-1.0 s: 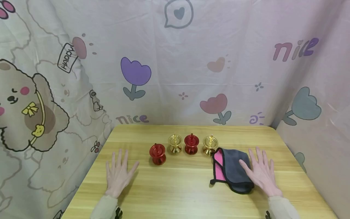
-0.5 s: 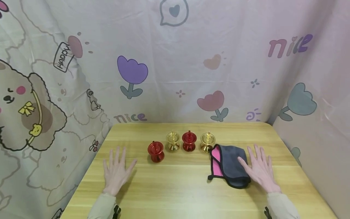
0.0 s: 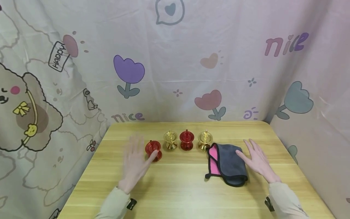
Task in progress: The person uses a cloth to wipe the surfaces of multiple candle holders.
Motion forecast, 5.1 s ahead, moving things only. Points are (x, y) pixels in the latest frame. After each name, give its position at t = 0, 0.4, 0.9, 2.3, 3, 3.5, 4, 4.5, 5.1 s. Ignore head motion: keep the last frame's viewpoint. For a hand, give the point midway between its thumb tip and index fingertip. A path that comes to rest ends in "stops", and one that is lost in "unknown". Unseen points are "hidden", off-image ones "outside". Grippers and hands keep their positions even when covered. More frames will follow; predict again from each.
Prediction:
gold candle holder: (205, 141) (205, 141) (205, 141) (198, 149) (186, 155) (186, 156) (194, 160) stops
gray and pink cloth: (227, 164) (227, 164) (227, 164) (227, 164) (227, 159) (222, 162) (215, 165) (206, 169) (207, 173)
left hand: (147, 145) (193, 140) (203, 138) (195, 144) (181, 148) (184, 150) (193, 152) (195, 153) (195, 158)
right hand: (240, 147) (242, 149) (241, 152) (239, 159) (232, 149) unknown

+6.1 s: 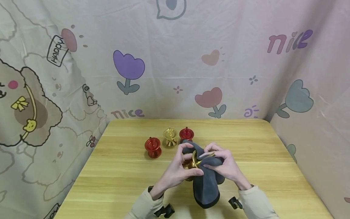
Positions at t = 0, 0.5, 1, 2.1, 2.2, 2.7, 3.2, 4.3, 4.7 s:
gray and pink cloth: (207, 175) (209, 174) (209, 178) (210, 177) (209, 177) (212, 177) (206, 172) (208, 167) (207, 164)
right hand: (200, 165) (204, 160) (200, 166) (202, 164) (202, 166) (205, 160) (201, 166) (205, 161) (204, 158)

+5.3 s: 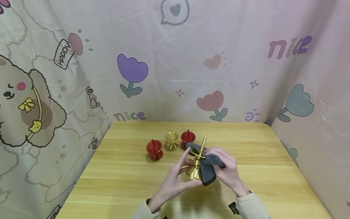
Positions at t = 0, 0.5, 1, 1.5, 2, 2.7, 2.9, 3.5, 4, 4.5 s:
gold candle holder: (197, 163) (194, 162) (192, 164) (194, 165) (193, 164) (194, 165) (195, 166) (196, 167) (195, 167) (191, 159)
left hand: (192, 166) (188, 165) (184, 167) (186, 168) (188, 168) (188, 169) (188, 169) (188, 169) (188, 169) (184, 163)

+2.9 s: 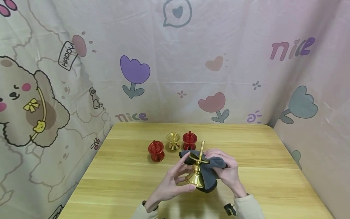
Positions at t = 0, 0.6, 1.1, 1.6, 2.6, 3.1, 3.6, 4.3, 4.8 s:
gold candle holder: (197, 167) (198, 168) (197, 168) (193, 160) stops
gray and pink cloth: (208, 170) (209, 171) (208, 171) (206, 172) (204, 175) (206, 178) stops
left hand: (190, 170) (190, 170) (189, 170) (185, 164) (186, 163) (187, 165) stops

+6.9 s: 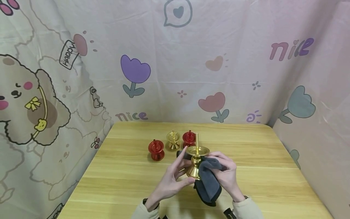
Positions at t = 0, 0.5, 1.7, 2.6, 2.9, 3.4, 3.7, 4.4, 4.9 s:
gold candle holder: (196, 160) (194, 161) (191, 157) (192, 156) (191, 153) stops
gray and pink cloth: (208, 177) (205, 178) (202, 179) (203, 173) (203, 170) stops

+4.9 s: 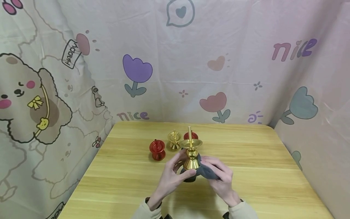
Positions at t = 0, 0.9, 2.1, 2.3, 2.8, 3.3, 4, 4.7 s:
gold candle holder: (192, 151) (193, 151) (192, 152) (193, 152) (191, 154) (193, 154) (197, 147) (210, 143)
gray and pink cloth: (203, 170) (205, 170) (205, 170) (206, 170) (206, 172) (205, 173) (223, 179) (236, 179)
left hand: (189, 160) (189, 160) (190, 161) (190, 161) (191, 165) (190, 162) (194, 153) (207, 148)
right hand: (200, 166) (202, 164) (201, 165) (202, 164) (201, 166) (203, 167) (228, 168) (238, 169)

